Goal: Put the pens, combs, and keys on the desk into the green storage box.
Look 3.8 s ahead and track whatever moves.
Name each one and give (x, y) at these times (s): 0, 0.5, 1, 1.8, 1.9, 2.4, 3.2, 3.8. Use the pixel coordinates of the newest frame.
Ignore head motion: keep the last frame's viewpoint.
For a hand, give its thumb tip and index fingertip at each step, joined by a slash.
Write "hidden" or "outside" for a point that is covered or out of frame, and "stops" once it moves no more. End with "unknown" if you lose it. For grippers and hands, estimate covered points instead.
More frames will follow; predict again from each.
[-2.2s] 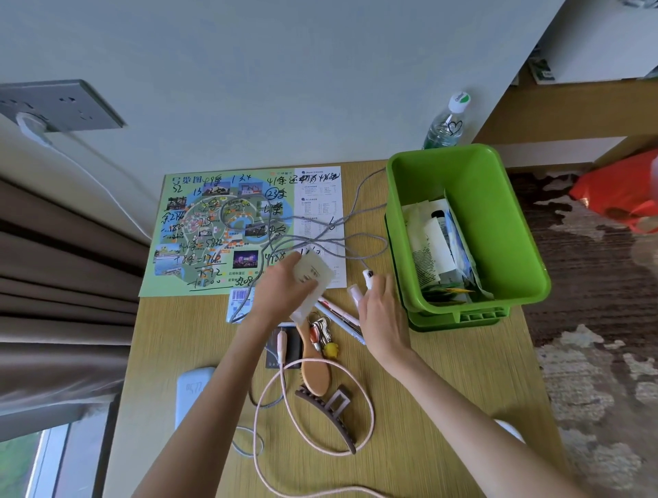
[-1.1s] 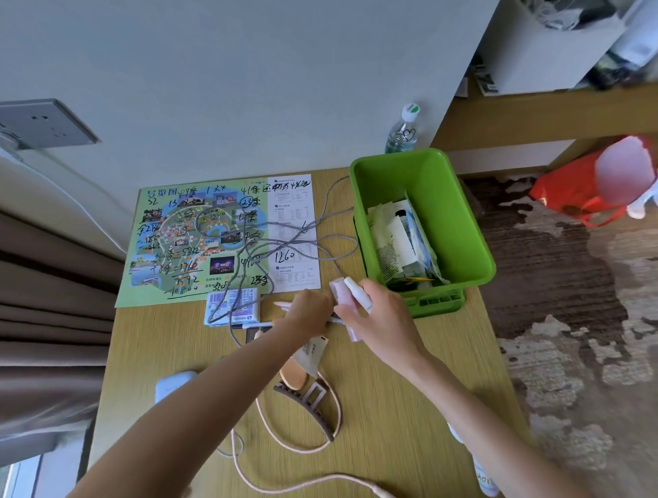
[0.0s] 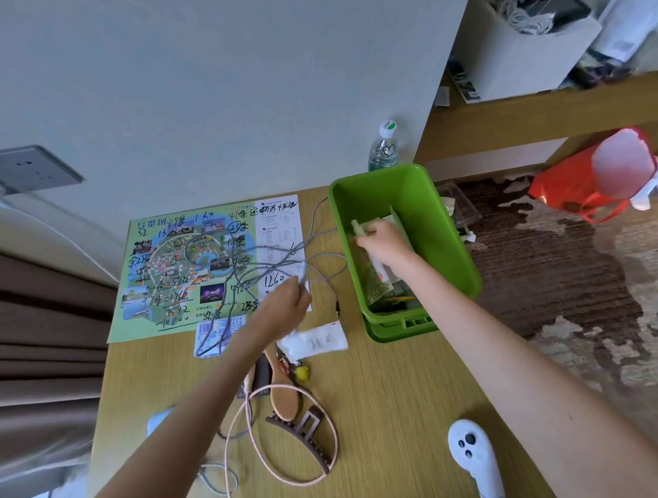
white paper sachet: (317, 340) (317, 340) (313, 363) (393, 215) (393, 226) (365, 236) stops
bunch of slim pens: (300, 286) (275, 303) (236, 306) (277, 260) (289, 258) (386, 196) hidden hidden
left hand: (306, 288)/(298, 301) (286, 276)/(285, 295) (250, 305)/(247, 313) (283, 240)/(296, 246) (295, 234)/(309, 235) (387, 208)/(383, 192) (358, 234)/(362, 224) (242, 413)/(243, 403)
right hand: (357, 238)/(358, 239) (346, 279)/(341, 272) (331, 345)/(302, 329) (400, 210)/(404, 211) (398, 223)/(408, 218) (451, 235)/(458, 205) (443, 255)/(450, 222) (305, 403)/(299, 392)

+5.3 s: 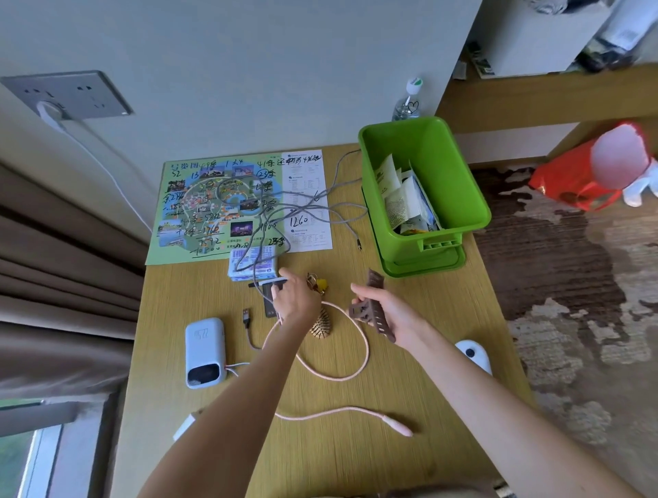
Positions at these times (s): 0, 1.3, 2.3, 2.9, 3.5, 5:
brown hair claw clip: (372, 307) (351, 266) (336, 274) (344, 265) (425, 171) (442, 185)
wooden hairbrush: (318, 318) (273, 284) (288, 304) (285, 256) (306, 219) (354, 212)
bunch of keys with yellow charm: (317, 284) (317, 284) (319, 289) (325, 279) (397, 170) hidden
pink cable: (314, 373) (314, 373) (314, 373) (284, 320) (325, 306) (353, 311)
left hand: (304, 295)/(285, 279) (287, 263)/(278, 277) (305, 282)/(298, 290) (291, 247)/(299, 239) (311, 208)/(315, 212) (354, 165)/(354, 182)
right hand: (349, 288)/(354, 296) (331, 253)/(332, 257) (325, 282)/(327, 258) (333, 267)/(341, 267) (401, 165)/(411, 161) (431, 147)/(436, 156)

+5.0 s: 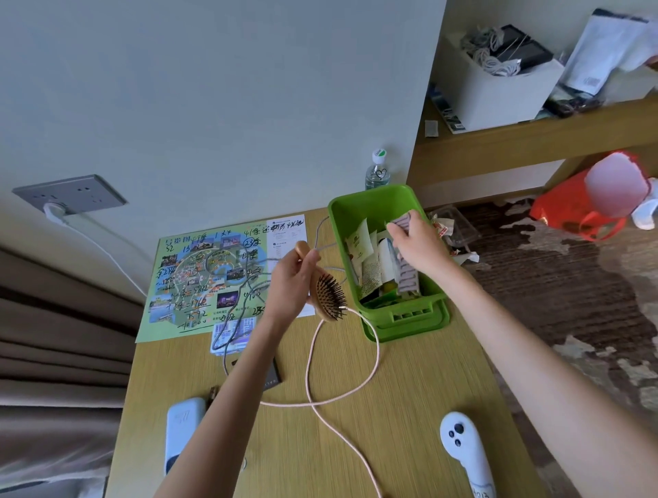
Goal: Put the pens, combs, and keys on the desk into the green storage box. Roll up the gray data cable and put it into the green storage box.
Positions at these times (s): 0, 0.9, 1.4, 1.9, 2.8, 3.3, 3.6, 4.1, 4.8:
wooden hairbrush: (323, 287) (372, 278) stops
gray data cable: (257, 279) (257, 279) (257, 279) (263, 262) (223, 286) (231, 288) (174, 266) (54, 129) outside
pink cable: (314, 404) (327, 384) (287, 402) stops
left hand: (312, 249)/(317, 261) (369, 229)/(364, 227) (253, 298)/(235, 285) (230, 269)/(227, 263) (188, 280)/(204, 279) (195, 275)/(210, 267) (109, 206)/(146, 201) outside/(60, 220) outside
right hand: (389, 222)/(397, 228) (438, 268)/(432, 240) (339, 287)/(325, 279) (296, 290)/(291, 272) (223, 356)/(229, 368) (228, 243)/(224, 258) (160, 181)/(159, 200) (139, 22)/(132, 97) (171, 190)/(170, 225)

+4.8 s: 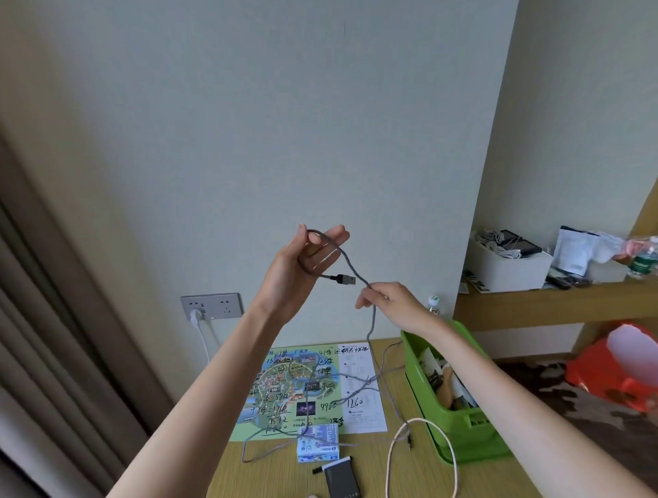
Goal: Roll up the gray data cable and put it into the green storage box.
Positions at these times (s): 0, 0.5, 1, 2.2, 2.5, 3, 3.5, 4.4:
gray data cable: (334, 249) (321, 271) (324, 263) (315, 255) (313, 259) (283, 256) (288, 277) (305, 256)
left hand: (309, 226)/(323, 244) (282, 221)/(301, 229) (343, 233)/(331, 250) (308, 234)/(331, 244) (307, 238)/(324, 259) (279, 232)/(284, 248) (301, 240)/(298, 270) (307, 233)/(318, 252)
right hand: (364, 291)/(359, 309) (388, 264)/(383, 274) (340, 229)/(339, 238) (326, 253)/(327, 274) (320, 261)/(326, 287) (324, 268)/(341, 277) (306, 240)/(310, 251) (310, 256)/(309, 285)

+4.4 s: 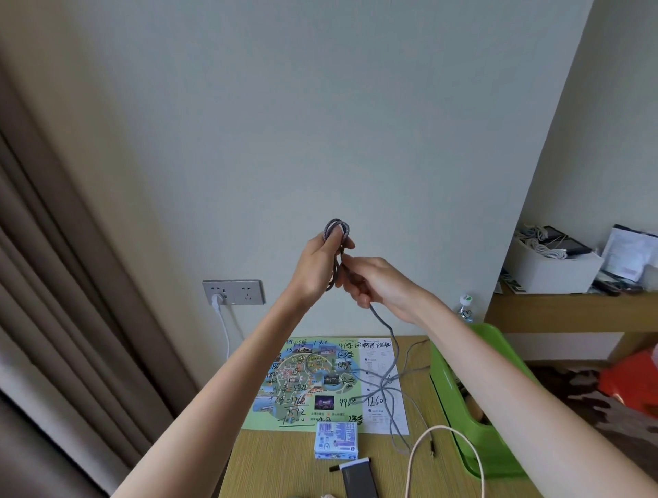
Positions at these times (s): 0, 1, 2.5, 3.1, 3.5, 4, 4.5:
gray data cable: (336, 252) (346, 281) (331, 279) (356, 277) (353, 274) (321, 265) (355, 295)
left hand: (339, 226)/(351, 248) (347, 263)/(345, 282) (332, 267)/(348, 283) (352, 262)/(374, 276) (351, 261)/(362, 274) (321, 249)/(328, 263) (363, 264)/(372, 298)
right hand: (341, 252)/(339, 285) (368, 247)/(371, 264) (389, 266)/(393, 289) (363, 291)/(380, 314) (363, 296)/(374, 318) (391, 262)/(419, 280) (366, 259)/(373, 268)

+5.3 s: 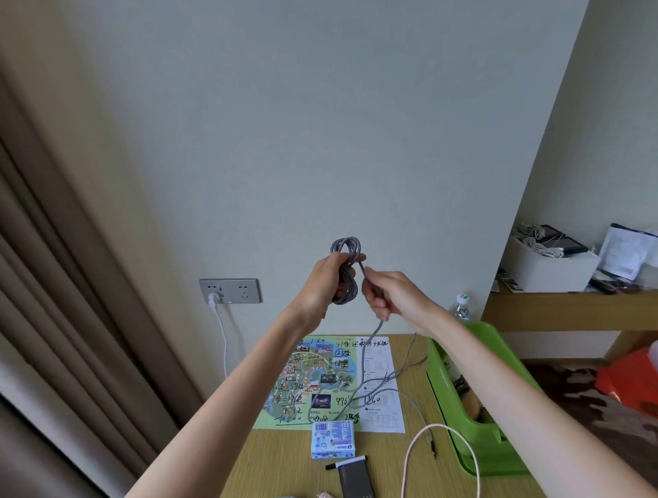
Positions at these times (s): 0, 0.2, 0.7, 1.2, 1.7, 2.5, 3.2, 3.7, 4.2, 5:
gray data cable: (345, 269) (348, 267) (320, 248) (309, 249) (351, 281) (347, 269) (361, 258) (312, 248) (341, 279) (356, 282)
left hand: (343, 256)/(365, 259) (348, 252)/(367, 261) (316, 232)/(333, 244) (306, 227)/(319, 245) (359, 249)/(369, 279) (356, 253)/(369, 264) (367, 245)/(373, 255) (309, 226)/(325, 237) (349, 259)/(356, 269) (365, 266)/(378, 276)
right hand: (363, 267)/(370, 299) (357, 265)/(363, 300) (363, 266)/(372, 294) (375, 266)/(388, 278) (374, 256)/(371, 257) (386, 252)/(383, 275) (366, 261)/(365, 291) (373, 287)/(393, 297) (384, 250)/(391, 264) (386, 246)/(377, 275)

